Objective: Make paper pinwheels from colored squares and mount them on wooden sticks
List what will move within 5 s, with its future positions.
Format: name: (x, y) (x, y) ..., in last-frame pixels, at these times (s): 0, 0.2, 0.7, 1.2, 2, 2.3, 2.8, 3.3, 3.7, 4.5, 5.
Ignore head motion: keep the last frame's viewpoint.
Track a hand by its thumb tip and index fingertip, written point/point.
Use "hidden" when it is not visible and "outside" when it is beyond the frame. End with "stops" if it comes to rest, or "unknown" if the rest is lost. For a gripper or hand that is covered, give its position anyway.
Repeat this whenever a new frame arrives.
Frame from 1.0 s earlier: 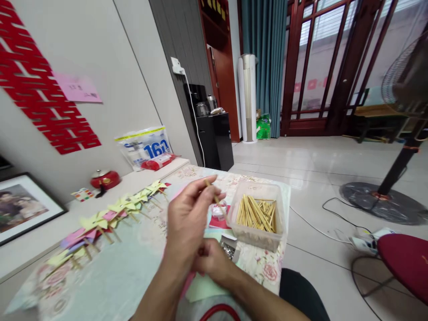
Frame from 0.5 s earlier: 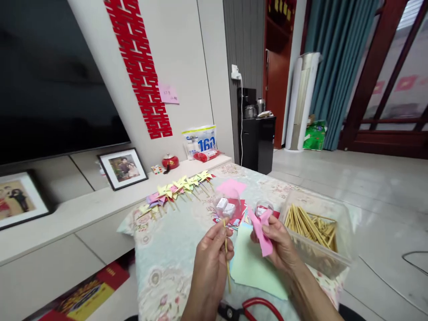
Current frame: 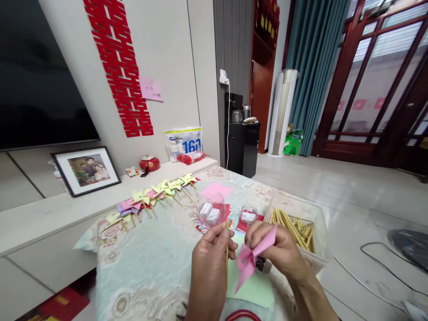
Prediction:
pink paper pinwheel: (253, 255) (246, 262) (242, 258) (249, 259) (250, 256) (250, 255) (248, 254) (249, 253) (251, 253) (239, 250) (237, 254)
wooden stick: (227, 253) (229, 237) (233, 242) (240, 244) (240, 245) (241, 245) (241, 243) hidden hidden hidden hidden
left hand: (232, 228)/(229, 224) (231, 238)/(229, 231) (235, 247)/(234, 239) (241, 252)/(241, 243) (241, 249)/(243, 241) (240, 251)/(243, 241) (236, 256)/(242, 243) (234, 259)/(243, 247) (235, 261)/(246, 248) (252, 256)/(248, 251) (247, 254)/(240, 263)
right hand: (256, 249)/(253, 249) (249, 254)/(243, 258) (247, 244)/(240, 253) (249, 244)/(245, 249) (251, 242)/(245, 251) (251, 242)/(247, 251) (250, 243)/(242, 244) (250, 241)/(243, 243) (251, 240)/(246, 246) (246, 246)/(243, 247) (243, 254)/(238, 249)

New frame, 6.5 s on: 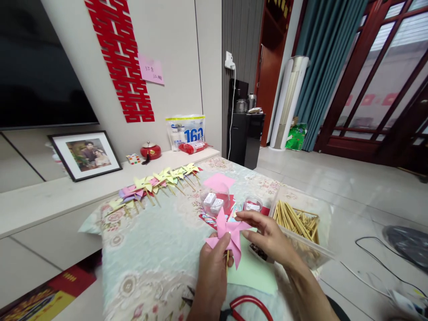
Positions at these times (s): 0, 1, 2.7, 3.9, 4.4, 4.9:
pink paper pinwheel: (227, 235) (228, 235) hidden (217, 233) (223, 236) (222, 230)
wooden stick: (227, 257) (230, 256) (220, 248) (237, 234) (240, 224) (243, 222)
right hand: (244, 232)/(236, 215) (242, 227)/(231, 227) (224, 269)/(230, 271) (247, 236)/(256, 249) (248, 226)/(241, 220) (232, 232)/(230, 229)

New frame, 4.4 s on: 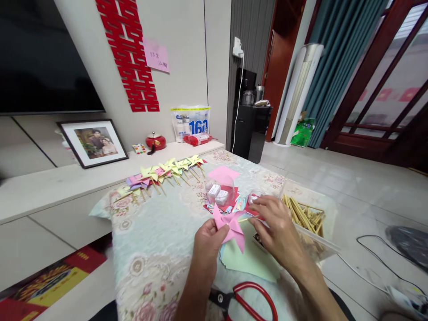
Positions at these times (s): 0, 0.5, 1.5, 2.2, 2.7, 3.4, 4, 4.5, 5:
pink paper pinwheel: (228, 226) (228, 220) (233, 223) (224, 219) (220, 218) (215, 218) (222, 219) (211, 219) (211, 220)
wooden stick: (246, 215) (249, 213) (254, 209) (240, 212) (235, 203) (222, 197) (231, 199) (233, 211) (234, 223)
left hand: (233, 225)/(229, 220) (238, 224)/(233, 216) (230, 227)/(233, 228) (229, 221)/(225, 216) (226, 219)/(223, 212) (214, 217)/(217, 221) (224, 219)/(220, 217) (212, 218)/(213, 212) (213, 219)/(215, 213)
right hand: (254, 217)/(247, 212) (238, 222)/(235, 220) (237, 219)/(241, 227) (243, 213)/(241, 213) (239, 220)/(230, 211) (225, 227)/(227, 232) (225, 227)/(226, 227) (261, 210)/(254, 197) (253, 224)/(253, 237)

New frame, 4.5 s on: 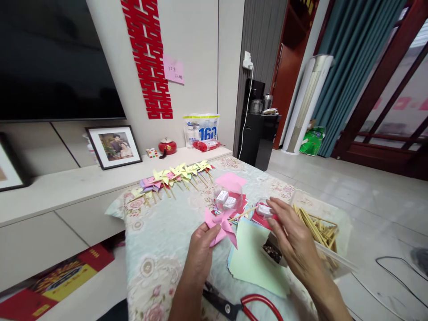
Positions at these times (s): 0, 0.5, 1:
pink paper pinwheel: (221, 225) (221, 226) (221, 209)
wooden stick: (242, 218) (243, 231) (238, 225)
left hand: (223, 224)/(223, 218) (223, 225)/(224, 220) (193, 214)/(209, 211)
right hand: (272, 219)/(265, 205) (262, 234)/(262, 247) (246, 234)/(248, 247)

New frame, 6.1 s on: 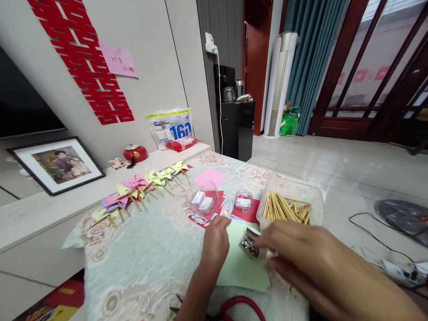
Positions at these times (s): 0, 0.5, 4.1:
left hand: (223, 228)/(234, 222) (235, 221)/(241, 214) (239, 218)/(249, 213)
right hand: (268, 259)/(257, 266) (238, 216)/(235, 218) unknown

